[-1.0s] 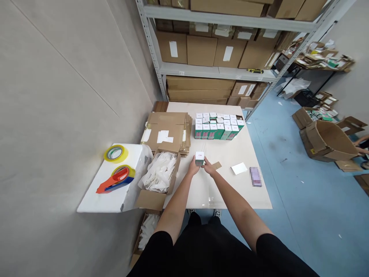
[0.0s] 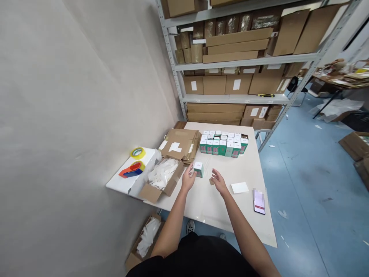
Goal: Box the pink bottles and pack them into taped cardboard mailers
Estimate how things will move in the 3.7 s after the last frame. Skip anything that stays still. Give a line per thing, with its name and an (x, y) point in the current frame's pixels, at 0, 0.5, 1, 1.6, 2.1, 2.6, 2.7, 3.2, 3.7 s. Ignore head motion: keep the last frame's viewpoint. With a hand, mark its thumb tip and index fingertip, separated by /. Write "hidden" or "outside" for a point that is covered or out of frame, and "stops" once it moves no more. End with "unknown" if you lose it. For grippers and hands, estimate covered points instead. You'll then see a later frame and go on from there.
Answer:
orange and blue tape dispenser with yellow tape: (133, 170) (133, 170) (131, 173) (137, 166) (188, 175) (231, 202) (236, 206) (241, 210) (236, 213)
left hand: (195, 172)/(193, 163) (157, 178)/(155, 171) (122, 188)/(122, 181) (108, 187)/(110, 182) (158, 171)/(160, 167) (193, 179)/(194, 176) (194, 181)/(195, 177) (205, 179)/(207, 175) (192, 171)/(192, 162)
right hand: (211, 178)/(212, 169) (169, 178)/(170, 168) (134, 176)/(132, 170) (140, 173)/(140, 168) (188, 183)/(189, 178) (228, 208)/(229, 205) (233, 213)/(234, 209) (237, 206)/(241, 199) (205, 172)/(208, 163)

